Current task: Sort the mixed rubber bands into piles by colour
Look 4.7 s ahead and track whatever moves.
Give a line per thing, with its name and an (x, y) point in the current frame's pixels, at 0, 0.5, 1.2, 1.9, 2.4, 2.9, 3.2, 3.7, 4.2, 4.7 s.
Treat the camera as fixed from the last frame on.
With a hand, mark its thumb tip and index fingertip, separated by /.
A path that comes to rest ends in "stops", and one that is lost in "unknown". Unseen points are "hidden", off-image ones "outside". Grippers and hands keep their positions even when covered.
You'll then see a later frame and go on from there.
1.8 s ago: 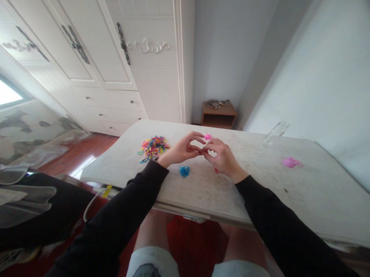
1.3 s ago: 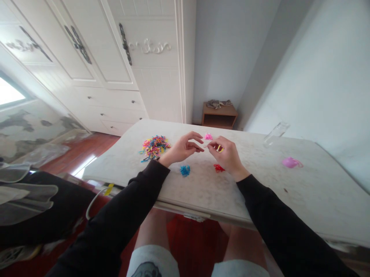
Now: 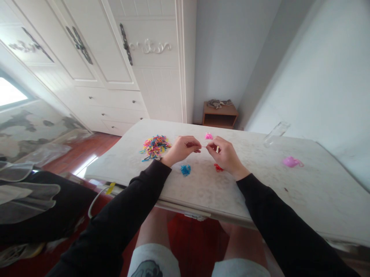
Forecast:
yellow rubber band: (203, 147) (208, 144) (215, 140) (214, 141) stops
left hand: (202, 148)/(200, 149) (202, 147)/(199, 148) (190, 138)/(187, 137) (192, 141)/(189, 140) (188, 141)/(189, 139) (187, 145)/(190, 140) (187, 143)/(190, 139) stops
right hand: (208, 147)/(209, 152) (216, 142)/(217, 147) (217, 142)/(218, 146) (216, 143)/(216, 148) (215, 143)/(215, 149) stops

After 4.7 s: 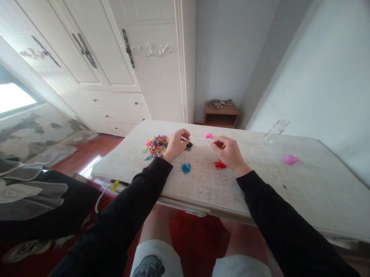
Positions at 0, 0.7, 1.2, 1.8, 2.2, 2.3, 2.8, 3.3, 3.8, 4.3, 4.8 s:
yellow rubber band: (212, 142) (223, 139) (223, 135) (219, 135) hidden hidden hidden hidden hidden hidden hidden
left hand: (188, 140)/(189, 138) (189, 140)/(189, 138) (190, 140)/(190, 138) (189, 139)/(189, 140) (178, 138)/(180, 135) (174, 139)/(176, 134) (168, 141)/(172, 137) (166, 139)/(171, 136) (168, 135)/(170, 133) (165, 134)/(168, 133) (160, 133)/(162, 131)
right hand: (213, 144)/(213, 148) (222, 139)/(223, 141) (221, 136)/(221, 137) (220, 134)/(219, 138) (220, 136)/(220, 140) (220, 136)/(220, 140) (218, 137)/(218, 141) (217, 138)/(217, 142) (216, 139)/(216, 143) stops

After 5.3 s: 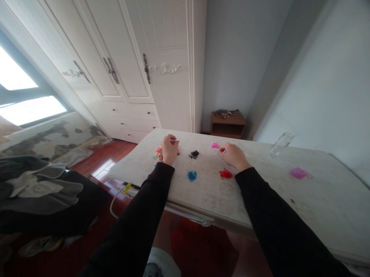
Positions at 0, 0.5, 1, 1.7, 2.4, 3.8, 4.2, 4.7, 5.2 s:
yellow rubber band: hidden hidden hidden hidden (181, 144) (213, 142) stops
red rubber band: hidden hidden hidden hidden (180, 144) (212, 142) stops
left hand: (177, 142)/(176, 141) (181, 146)/(178, 145) (178, 153)/(182, 151) (174, 142)/(172, 142) (180, 144)/(178, 144) (213, 144)/(214, 142) stops
right hand: (221, 151)/(220, 155) (220, 152)/(220, 155) (219, 152)/(219, 155) (219, 153)/(218, 156) (218, 153)/(217, 156) (215, 142)/(213, 145) (214, 143)/(212, 145) (215, 143)/(214, 144) (216, 143)/(215, 146)

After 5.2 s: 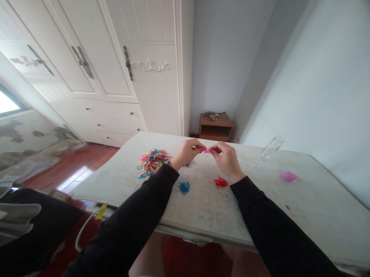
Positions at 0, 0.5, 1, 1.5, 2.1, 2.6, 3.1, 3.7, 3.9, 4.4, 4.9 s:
yellow rubber band: (208, 148) (222, 144) (222, 145) (222, 159) hidden hidden hidden hidden hidden hidden hidden
left hand: (205, 149)/(206, 150) (202, 146)/(201, 149) (204, 151)/(205, 148) (206, 152)/(204, 149) (207, 153)/(205, 148) (208, 154)/(207, 149) (206, 153)/(205, 149) (195, 144)/(192, 141) (203, 148)/(199, 146) (210, 155)/(208, 153) (205, 153)/(205, 148)
right hand: (210, 149)/(210, 153) (223, 143)/(223, 146) (222, 146)/(222, 148) (224, 158)/(222, 159) (215, 155)/(214, 156) (210, 154)/(210, 157) stops

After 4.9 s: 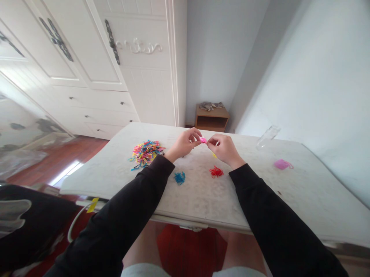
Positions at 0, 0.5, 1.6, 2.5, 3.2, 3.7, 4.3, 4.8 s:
red rubber band: (204, 142) (205, 140) (216, 167) hidden hidden hidden hidden hidden
left hand: (201, 143)/(201, 138) (198, 141)/(196, 137) (196, 141)/(196, 139) (169, 141)/(169, 137) (172, 142)/(165, 137) (171, 141)/(165, 137) (169, 141)/(162, 136) (169, 141)/(162, 137)
right hand: (208, 143)/(208, 147) (212, 140)/(212, 144) (219, 167)/(217, 167) (212, 161)/(212, 162) (211, 161)/(211, 163) stops

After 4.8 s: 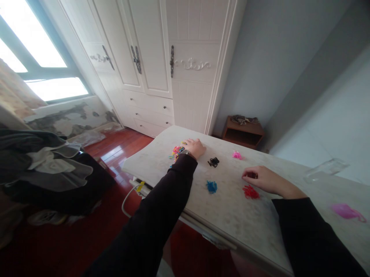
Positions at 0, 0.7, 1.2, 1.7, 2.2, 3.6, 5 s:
yellow rubber band: hidden hidden hidden hidden (194, 139) (195, 141) (245, 161)
left hand: (203, 148)/(197, 144) (187, 144)/(189, 139) (187, 142)/(189, 136) (191, 141)/(191, 137) (195, 139)/(194, 136) (193, 143)/(198, 143) (246, 164)/(245, 157)
right hand: (244, 178)/(243, 182) (243, 178)/(243, 181) (244, 178)/(243, 181) (244, 174)/(244, 178) (244, 175)/(244, 179) (244, 175)/(242, 179) (244, 158)/(242, 159)

